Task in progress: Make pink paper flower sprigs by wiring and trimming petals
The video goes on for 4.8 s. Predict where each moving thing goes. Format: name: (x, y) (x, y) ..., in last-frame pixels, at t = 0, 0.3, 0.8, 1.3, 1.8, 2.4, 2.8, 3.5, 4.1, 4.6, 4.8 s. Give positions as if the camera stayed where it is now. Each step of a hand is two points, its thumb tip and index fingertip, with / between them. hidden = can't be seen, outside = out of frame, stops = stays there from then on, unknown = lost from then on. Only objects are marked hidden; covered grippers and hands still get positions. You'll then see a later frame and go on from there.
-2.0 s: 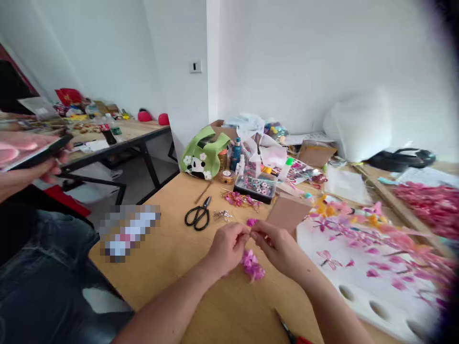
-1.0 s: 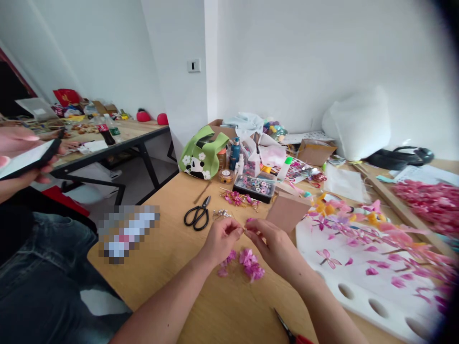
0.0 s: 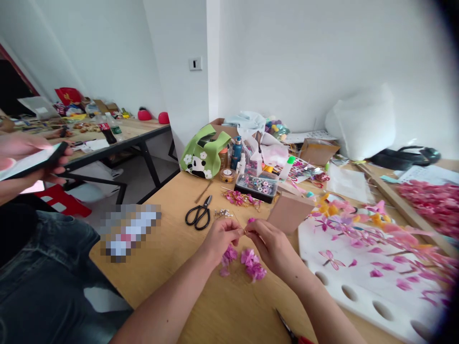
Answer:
left hand: (247, 231)/(241, 235) (246, 230)/(240, 234) (245, 234)/(246, 239) (247, 236)/(245, 240) (249, 233)/(242, 239) (246, 224)/(246, 234) (249, 232)/(245, 237) (251, 233)/(250, 233) stops
right hand: (250, 232)/(248, 238) (248, 232)/(244, 226) (246, 233)/(249, 240) (247, 238)/(244, 239) (252, 235)/(246, 239) (254, 236)/(252, 242) (252, 237)/(250, 243) (255, 235)/(250, 240) stops

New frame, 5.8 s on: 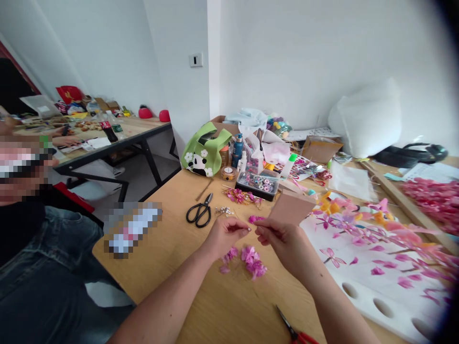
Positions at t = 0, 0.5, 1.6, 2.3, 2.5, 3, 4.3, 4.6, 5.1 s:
thin wire with pearl bead: (255, 226) (272, 221) (268, 224) (263, 225) (262, 226) (240, 227) (224, 207) (222, 208) (226, 204)
left hand: (252, 233)/(252, 231) (213, 208)/(213, 209) (227, 233)/(226, 235) (201, 216)/(199, 213) (196, 209)/(195, 208) (215, 218)/(225, 213) (213, 214)/(218, 211) (216, 218)/(221, 216) (216, 218)/(222, 214)
right hand: (260, 227)/(251, 224) (279, 224)/(272, 223) (275, 229)/(270, 230) (268, 232)/(263, 232) (266, 233)/(262, 233) (248, 231)/(241, 233) (227, 207)/(225, 210) (220, 210)/(221, 205) (225, 204)/(226, 200)

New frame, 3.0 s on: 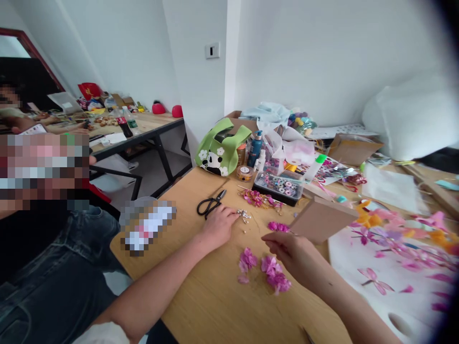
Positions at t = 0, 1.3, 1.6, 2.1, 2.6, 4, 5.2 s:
thin wire with pearl bead: (260, 235) (241, 210) (238, 211) (242, 207) (245, 207) (242, 224) (247, 229)
left hand: (231, 222)/(242, 217) (229, 218)/(234, 215) (232, 222)/(238, 220) (232, 222)/(238, 218) (236, 230)/(242, 223) (239, 225)/(242, 228) (247, 230)/(244, 234)
right hand: (271, 242)/(261, 242) (245, 211)/(242, 213) (236, 213)/(237, 208) (241, 207)/(242, 202) (242, 207)/(244, 203) (243, 223)/(244, 226) (250, 223)/(249, 240)

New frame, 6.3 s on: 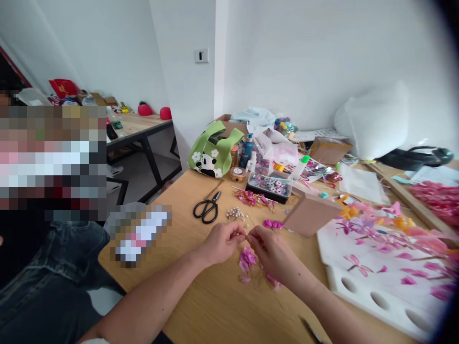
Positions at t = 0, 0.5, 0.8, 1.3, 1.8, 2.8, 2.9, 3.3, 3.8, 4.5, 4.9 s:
thin wire with pearl bead: (247, 235) (254, 251) (255, 257) (258, 258) (261, 255) (234, 217) (233, 216) (228, 216) (226, 216) (229, 218) (230, 217)
left hand: (246, 238)/(245, 240) (261, 253)/(253, 258) (263, 256)/(253, 261) (264, 261)/(261, 267) (258, 257)/(259, 262) (233, 218)/(233, 223) (232, 218)/(232, 222) (225, 218)/(226, 221) (222, 220)/(224, 219) (229, 220)/(227, 220) (226, 218)/(226, 220)
right hand: (249, 235)/(252, 246) (251, 257)/(252, 253) (259, 258)/(261, 270) (255, 262)/(260, 268) (261, 258)/(271, 273) (263, 214)/(263, 218) (259, 214)/(262, 214) (260, 218)/(262, 221) (229, 216)/(229, 211) (235, 216)/(229, 211) (234, 218)/(232, 218)

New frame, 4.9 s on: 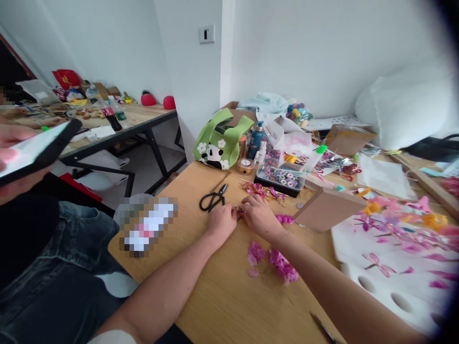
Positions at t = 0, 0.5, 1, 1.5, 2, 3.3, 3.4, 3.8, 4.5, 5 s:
red-handled pliers: (328, 335) (328, 335) (328, 335) (328, 335) (328, 335) (328, 335) (328, 335) (328, 335) (328, 335) outside
thin wire with pearl bead: (237, 210) (237, 208) (236, 207) (235, 205) (244, 212) (257, 266) (254, 280) (259, 324) outside (274, 336)
left hand: (233, 211)/(233, 213) (232, 207)/(233, 210) (231, 206)/(233, 210) (237, 201)/(232, 207) (249, 215)/(241, 217) (256, 266)/(253, 272) (251, 278)/(249, 287) (262, 319)/(255, 334) outside (276, 329)/(269, 326)
right hand: (242, 212)/(239, 211) (241, 210)/(240, 212) (239, 209)/(238, 213) (244, 205)/(237, 197) (247, 213)/(245, 219) (261, 273)/(265, 287) (253, 285)/(261, 303) (258, 336)/outside outside outside

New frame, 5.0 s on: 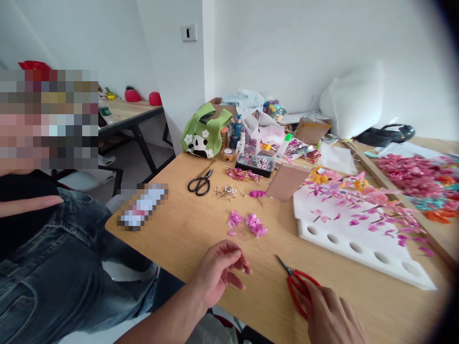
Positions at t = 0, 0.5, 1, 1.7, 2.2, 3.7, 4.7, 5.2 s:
red-handled pliers: (298, 282) (285, 293) (263, 267) (260, 268) (260, 270) (260, 275) (267, 277) (259, 276)
left hand: (242, 252)/(239, 255) (248, 256)/(245, 253) (242, 249)/(242, 246) (243, 249)/(242, 244) (244, 251)/(242, 246) (246, 252)/(243, 255) (243, 250)/(239, 255) (244, 252)/(244, 256)
right hand: (313, 301)/(300, 283) (275, 296)/(272, 287) (263, 272)/(263, 266) (265, 272)/(262, 269) (263, 274)/(263, 279) (263, 279)/(264, 281) (266, 281)/(267, 285) (264, 278)/(262, 282)

